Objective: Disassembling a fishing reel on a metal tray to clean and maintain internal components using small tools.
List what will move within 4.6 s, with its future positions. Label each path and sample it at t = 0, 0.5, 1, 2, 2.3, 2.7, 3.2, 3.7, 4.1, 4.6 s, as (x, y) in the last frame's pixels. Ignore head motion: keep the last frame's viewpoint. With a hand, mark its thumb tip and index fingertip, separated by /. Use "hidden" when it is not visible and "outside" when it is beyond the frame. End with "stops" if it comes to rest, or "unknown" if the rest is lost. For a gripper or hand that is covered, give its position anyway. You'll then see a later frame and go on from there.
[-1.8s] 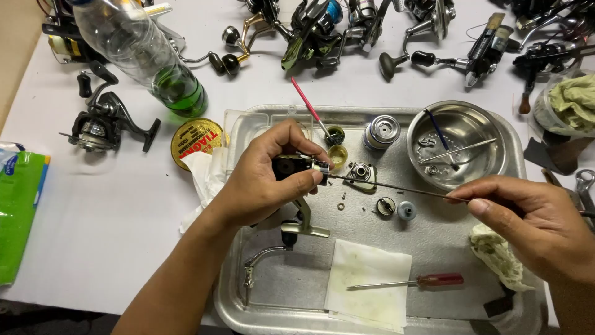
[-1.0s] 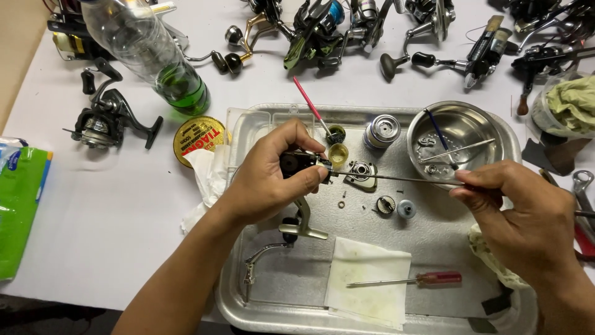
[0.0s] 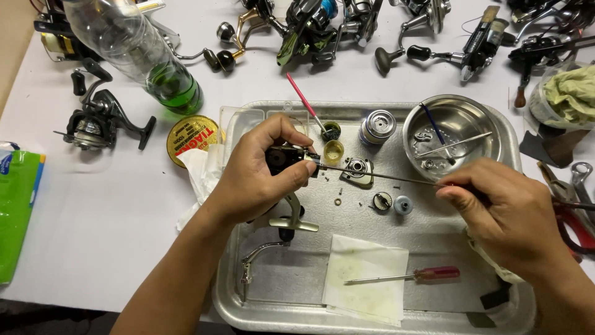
long screwdriver with red handle: (428, 183) (426, 183) (426, 184) (423, 178) (421, 175) (421, 174) (422, 174) (426, 169) (425, 185) (421, 188)
left hand: (313, 165)/(305, 150) (316, 167)/(307, 152) (315, 167)/(308, 150) (309, 161)/(299, 147) (309, 160)/(300, 147) (307, 158)/(300, 147) (306, 156)/(296, 145) stops
right hand: (440, 193)/(440, 188) (433, 193)/(460, 186) (442, 190)/(445, 189) (436, 187)/(439, 183) (437, 182)/(439, 175) (434, 186)/(452, 173) (433, 181)/(436, 175) (445, 179)/(445, 176) (438, 190)/(440, 190) (432, 192)/(435, 193)

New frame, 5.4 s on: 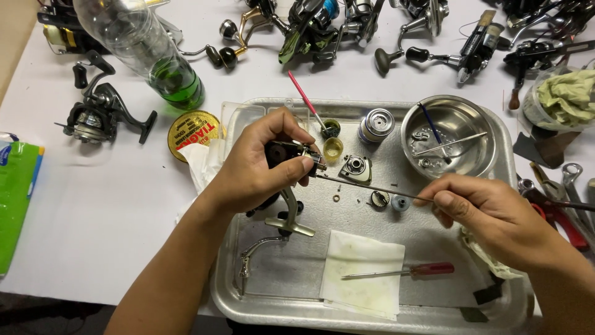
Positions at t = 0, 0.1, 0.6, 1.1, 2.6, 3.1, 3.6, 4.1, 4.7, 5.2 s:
long screwdriver with red handle: (420, 198) (418, 203) (422, 183) (420, 182) (417, 182) (416, 185) (410, 186) (410, 186) (419, 181) (417, 188)
left hand: (310, 162)/(303, 146) (313, 162)/(304, 147) (310, 147)/(301, 138) (309, 148)/(300, 138) (307, 147)/(298, 139) (314, 153)/(305, 143) (315, 153)/(304, 143) (315, 154)/(305, 144) (308, 149)/(299, 140) (311, 165)/(305, 149)
right hand: (439, 197)/(416, 204) (436, 204)/(420, 228) (439, 193)/(430, 179) (427, 188)/(432, 182) (421, 188)/(445, 180) (422, 181)/(427, 180) (414, 186)/(416, 182) (411, 190)/(412, 187) (418, 186)/(419, 178) (434, 197)/(423, 187)

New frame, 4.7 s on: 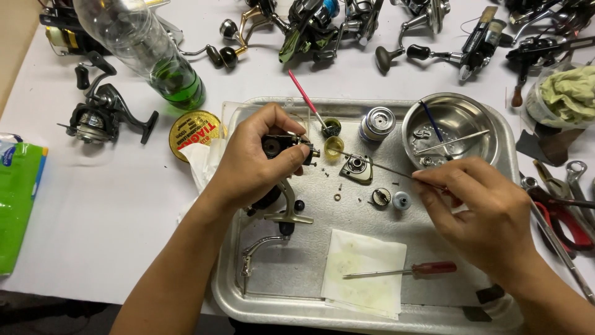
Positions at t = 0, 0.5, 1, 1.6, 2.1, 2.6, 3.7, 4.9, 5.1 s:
black fishing reel body with silver foot: (283, 159) (287, 167) (287, 168) (289, 170) (282, 166) stops
long screwdriver with red handle: (418, 179) (416, 185) (415, 190) (414, 191) (418, 178) stops
left hand: (306, 147)/(297, 138) (309, 163)/(303, 147) (309, 168)/(303, 150) (313, 167)/(307, 154) (306, 157)/(298, 145) (307, 155)/(299, 143) (307, 154)/(299, 143) (310, 156)/(304, 147) (306, 153)/(301, 144)
right hand: (417, 183)/(418, 176) (433, 194)/(422, 184) (425, 200)/(417, 189) (429, 199)/(419, 187) (431, 179)/(436, 189) (423, 188)/(441, 183) (424, 191)/(442, 172) (422, 187)/(442, 180) (419, 193)/(437, 180)

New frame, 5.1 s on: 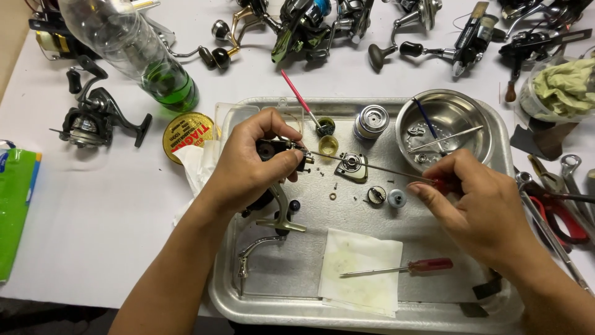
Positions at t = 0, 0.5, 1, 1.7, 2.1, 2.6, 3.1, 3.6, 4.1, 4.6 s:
right hand: (414, 190)/(432, 177) (441, 181)/(437, 176) (437, 180)/(433, 176) (422, 184)/(425, 175) (413, 185)/(418, 180) (424, 182)/(424, 181) (422, 183)/(422, 182) (418, 189)/(425, 175) (429, 183)/(427, 168) (421, 188)/(428, 168)

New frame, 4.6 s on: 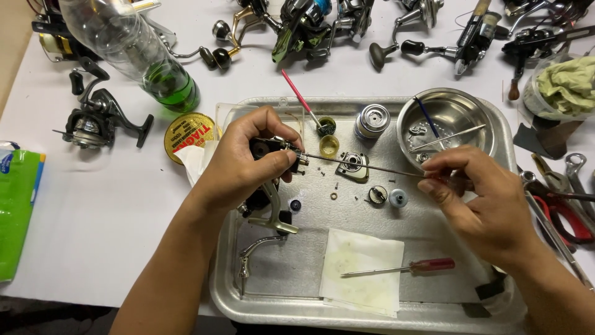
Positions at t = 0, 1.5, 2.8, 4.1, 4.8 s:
long screwdriver with red handle: (412, 174) (411, 183) (434, 144) (324, 125) (312, 132)
right hand: (422, 187)/(428, 168) (407, 185)/(412, 178) (421, 183)/(419, 169) (299, 173)/(305, 147) (304, 169)/(299, 155)

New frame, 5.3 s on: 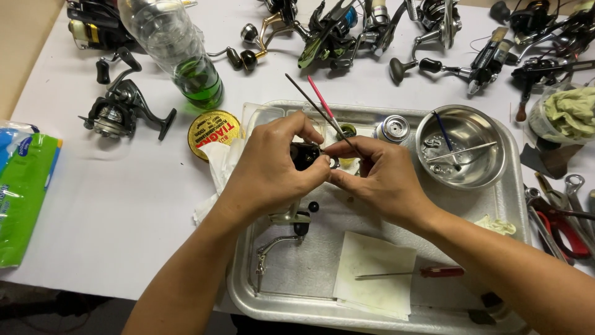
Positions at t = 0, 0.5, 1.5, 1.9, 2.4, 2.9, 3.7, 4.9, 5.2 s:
black fishing reel body with silver foot: (305, 159) (301, 158) (325, 167) (330, 173) (334, 179) (353, 189) (353, 190) (378, 229) (379, 234)
long screwdriver with red handle: (344, 136) (355, 128) (495, 128) (488, 149) (498, 155) (484, 188) (416, 243) (411, 265) (411, 265)
small round metal bearing: (333, 162) (334, 158) (419, 167) (452, 171) stops
left hand: (324, 158)/(316, 147) (324, 154)/(316, 143) (335, 159)/(334, 138) (340, 168)/(341, 150) (340, 165)/(347, 149) (355, 200)/(362, 174) (353, 167)/(364, 158) (384, 243)/(391, 209) (388, 208)/(392, 211)
right hand: (324, 171)/(325, 154) (329, 168)/(328, 149) (465, 156)/(467, 148) (470, 182)/(468, 173) (488, 179)/(479, 184) (501, 194)/(484, 187) (417, 240)/(427, 242) (408, 233)/(409, 235) (410, 234)/(412, 238)

